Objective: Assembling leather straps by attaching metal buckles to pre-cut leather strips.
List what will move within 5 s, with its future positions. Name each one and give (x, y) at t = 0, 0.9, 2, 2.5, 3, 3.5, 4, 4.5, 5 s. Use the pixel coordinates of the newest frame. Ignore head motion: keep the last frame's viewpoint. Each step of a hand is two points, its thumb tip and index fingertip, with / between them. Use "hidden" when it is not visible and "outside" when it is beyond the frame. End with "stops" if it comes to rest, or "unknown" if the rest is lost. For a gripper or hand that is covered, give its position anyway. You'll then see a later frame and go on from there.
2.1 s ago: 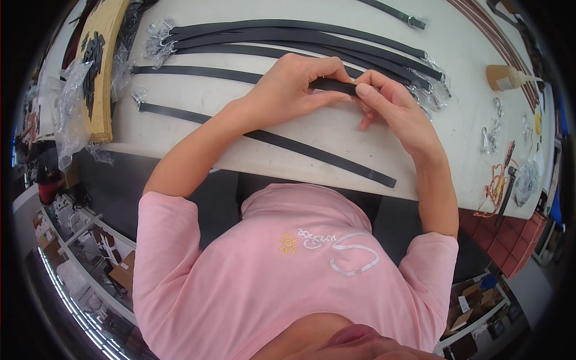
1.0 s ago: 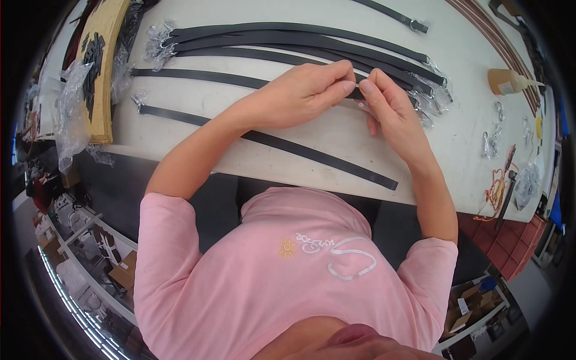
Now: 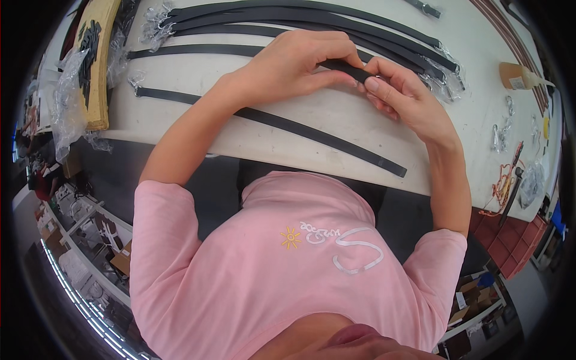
black leather strap with clasps: (247, 50) (250, 61) (261, 55) (256, 58) (248, 50) (249, 66) (252, 72) (250, 65) (251, 67)
left hand: (346, 81)/(356, 64) (354, 94)/(356, 76) (357, 92)/(356, 76) (353, 85)/(359, 67) (351, 83)/(344, 71) (349, 95)/(361, 78) (345, 93)/(355, 82) (358, 75)/(348, 84) (359, 70)/(346, 81)
right hand: (365, 83)/(362, 90) (372, 67)/(367, 94) (374, 76)/(379, 86) (362, 77)/(372, 90) (375, 84)/(378, 76) (381, 96)/(385, 87) (363, 94)/(374, 90) (377, 65)/(374, 87) (368, 62)/(369, 87)

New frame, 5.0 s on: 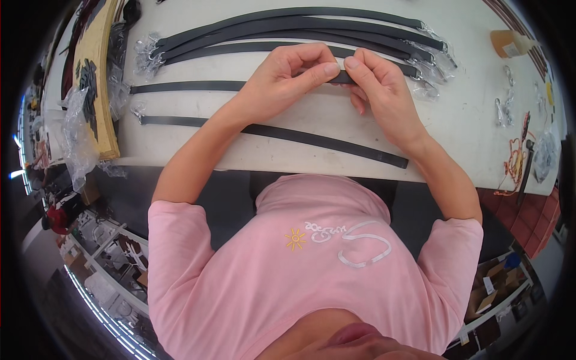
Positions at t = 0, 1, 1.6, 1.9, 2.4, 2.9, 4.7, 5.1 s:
black leather strap with clasps: (237, 85) (226, 84) (236, 83) (229, 84) (239, 90) (230, 90) (275, 16) (297, 11)
left hand: (338, 70)/(330, 82) (348, 69)/(343, 84) (337, 83)/(328, 92) (337, 74)/(333, 92) (339, 92)/(330, 93) (341, 80)/(335, 101) (257, 32)/(244, 38) (183, 18)/(168, 29)
right hand: (348, 59)/(354, 84) (361, 66)/(368, 79) (349, 86)/(357, 90) (348, 78)/(355, 84) (347, 79)/(356, 84) (347, 81)/(358, 85) (406, 34)/(410, 58) (431, 41)/(437, 45)

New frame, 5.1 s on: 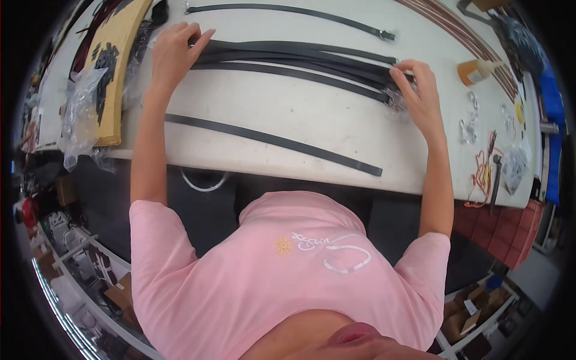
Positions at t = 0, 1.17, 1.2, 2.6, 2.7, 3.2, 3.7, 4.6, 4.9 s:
black leather strap with clasps: (259, 136) (236, 103) (235, 104) (248, 96) (246, 96) (244, 98) (236, 97) (245, 92) (246, 93)
plastic-wrapped metal clasp: hidden (400, 86) (375, 74) (344, 104) (341, 97) (347, 111) (337, 106) (340, 98) (339, 100)
left hand: (210, 34)/(194, 40) (327, 74)/(328, 71) (328, 72)/(329, 71) (336, 110)/(345, 90) (335, 107)/(343, 85) (334, 119)/(347, 97) (324, 113)/(332, 93) (327, 105)/(330, 88) (328, 104)/(330, 89)
right hand: (400, 73)/(405, 76) (417, 82)/(409, 76) (398, 77)/(389, 71) (354, 111)/(341, 95) (354, 108)/(338, 90) (346, 106)/(339, 104) (338, 103)/(335, 106) (339, 95)/(338, 102) (339, 94)/(339, 103)

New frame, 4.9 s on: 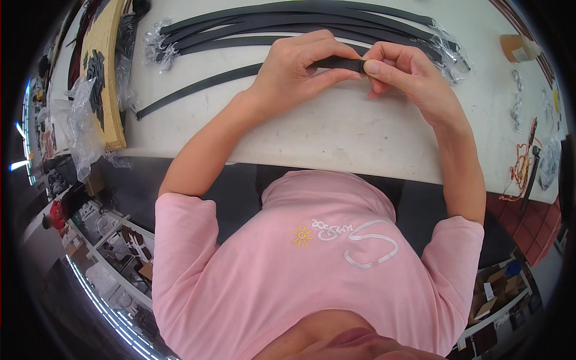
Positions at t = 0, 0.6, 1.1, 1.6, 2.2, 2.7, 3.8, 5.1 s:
plastic-wrapped metal clasp: (365, 73) (366, 75) (365, 77) (365, 77) hidden hidden (395, 82) (381, 70)
right hand: (366, 66)/(365, 75) (362, 65)/(366, 77) (362, 66)/(363, 77) (362, 67)/(363, 76) (361, 72)/(370, 78) (363, 66)/(373, 76) (368, 57)/(369, 71) (362, 77)/(361, 79)

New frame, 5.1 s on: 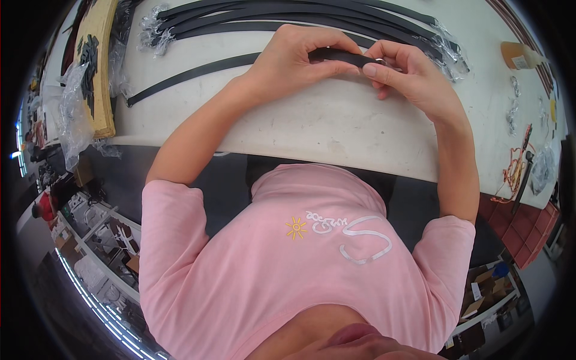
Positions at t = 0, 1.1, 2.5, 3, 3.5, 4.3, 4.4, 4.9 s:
black leather strap with clasps: (243, 59) (238, 63) (237, 59) (237, 61) (237, 64) (233, 67) (232, 69) (221, 72)
plastic-wrapped metal clasp: (383, 64) hidden (391, 70) (394, 72) (390, 73) (393, 88) (394, 83) (392, 73)
left hand: (349, 71)/(354, 52) (352, 80)/(352, 62) (343, 68)/(360, 45) (339, 61)/(363, 49) (349, 73)/(352, 68) (354, 55)/(350, 67) stops
right hand: (364, 70)/(362, 72) (362, 59)/(376, 76) (381, 69)/(392, 63) (380, 70)/(392, 63) (368, 79)/(373, 66) (366, 53)/(372, 69) (371, 47)/(371, 69) (365, 61)/(367, 72)

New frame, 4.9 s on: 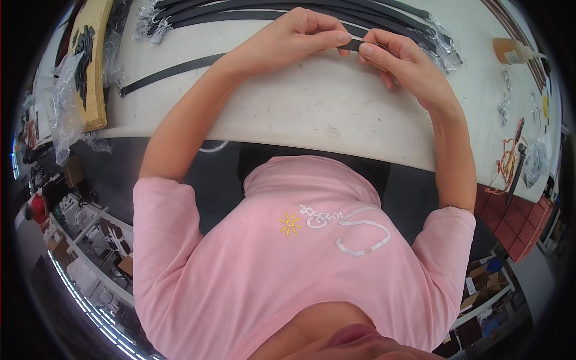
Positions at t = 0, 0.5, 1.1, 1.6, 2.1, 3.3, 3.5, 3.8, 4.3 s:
black leather strap with clasps: (219, 58) (227, 56) (222, 58) (228, 57) (242, 42) (242, 55) (240, 58) (234, 68) (210, 75)
plastic-wrapped metal clasp: (388, 62) (387, 54) (383, 47) (392, 50) (401, 53) (394, 59) stops
left hand: (351, 42)/(344, 56) (349, 43)/(342, 55) (349, 42)/(342, 57) (344, 50)/(340, 48) (353, 42)/(361, 26) (342, 52)/(348, 45) (345, 52)/(349, 45) (351, 57)/(347, 59) (360, 55)/(355, 60)
right hand: (362, 50)/(363, 62) (358, 52)/(361, 55) (358, 45)/(363, 56) (358, 38)/(358, 47) (380, 49)/(382, 36) (375, 62)/(383, 53) (375, 63)/(382, 56) (374, 65)/(380, 56) (376, 62)/(379, 51)

